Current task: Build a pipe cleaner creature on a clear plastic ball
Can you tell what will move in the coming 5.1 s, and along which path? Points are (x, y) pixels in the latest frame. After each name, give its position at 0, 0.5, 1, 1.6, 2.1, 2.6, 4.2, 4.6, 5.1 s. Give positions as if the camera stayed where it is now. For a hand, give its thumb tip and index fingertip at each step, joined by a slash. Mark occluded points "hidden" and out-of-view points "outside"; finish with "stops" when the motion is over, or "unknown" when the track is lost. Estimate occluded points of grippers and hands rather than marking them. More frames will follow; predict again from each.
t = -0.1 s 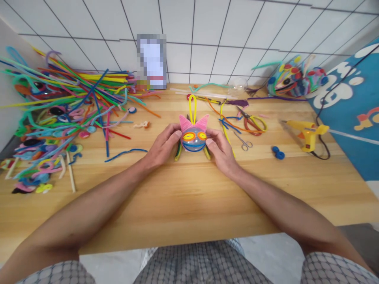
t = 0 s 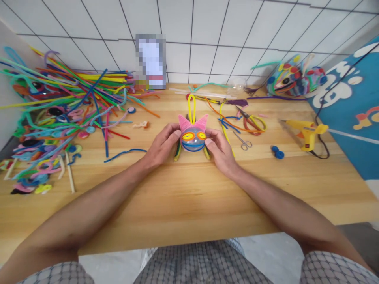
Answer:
left hand: (183, 131)/(184, 131) (184, 131)/(181, 135) (186, 132)/(183, 135) (197, 153)/(190, 134) (197, 152)/(189, 134) (198, 152)/(189, 134) (189, 150)/(192, 135) (190, 152)/(194, 138) (191, 146)/(194, 131)
right hand: (205, 139)/(203, 132) (204, 140)/(202, 133) (204, 141)/(202, 132) (204, 140)/(202, 133) (204, 140)/(202, 133) (205, 140)/(202, 133) (200, 142)/(202, 132) (201, 142)/(202, 133) (196, 150)/(204, 127)

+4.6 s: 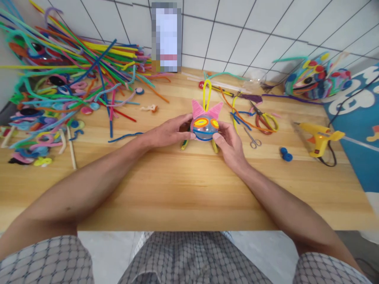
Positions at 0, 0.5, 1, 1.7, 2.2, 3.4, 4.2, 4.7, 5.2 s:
clear ball creature with pink ears and yellow loop: (204, 125) (207, 121) (208, 122) (208, 123) (209, 123) (205, 126) (204, 130) (204, 135) (204, 134)
left hand: (200, 142)/(205, 128) (202, 136)/(205, 121) (201, 138)/(208, 123) (201, 139)/(209, 122) (202, 137)/(208, 124) (202, 135)/(201, 129) (199, 127)/(202, 127) (201, 126)/(199, 128) unknown
right hand: (212, 134)/(213, 124) (205, 142)/(215, 119) (207, 139)/(217, 117) (222, 128)/(218, 123) (222, 128)/(217, 122) (216, 131)/(212, 124) (214, 133)/(213, 125) (217, 132)/(213, 127) (218, 130)/(213, 129)

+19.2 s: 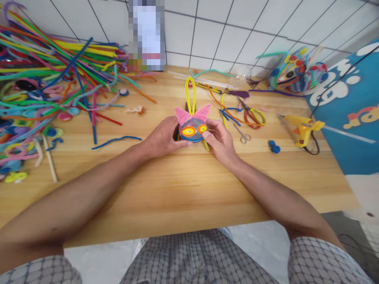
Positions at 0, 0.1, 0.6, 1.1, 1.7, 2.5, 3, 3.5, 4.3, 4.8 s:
left hand: (192, 144)/(191, 125) (193, 144)/(191, 125) (193, 144)/(192, 124) (193, 143)/(191, 124) (194, 140)/(192, 124) (184, 123)/(184, 124) (184, 123)/(184, 125) (185, 122)/(186, 123) (196, 142)/(192, 123) (195, 143)/(191, 121)
right hand: (202, 132)/(202, 123) (202, 132)/(202, 123) (202, 132)/(202, 123) (201, 133)/(202, 123) (201, 132)/(202, 123) (202, 135)/(206, 115) (201, 135)/(202, 114) stops

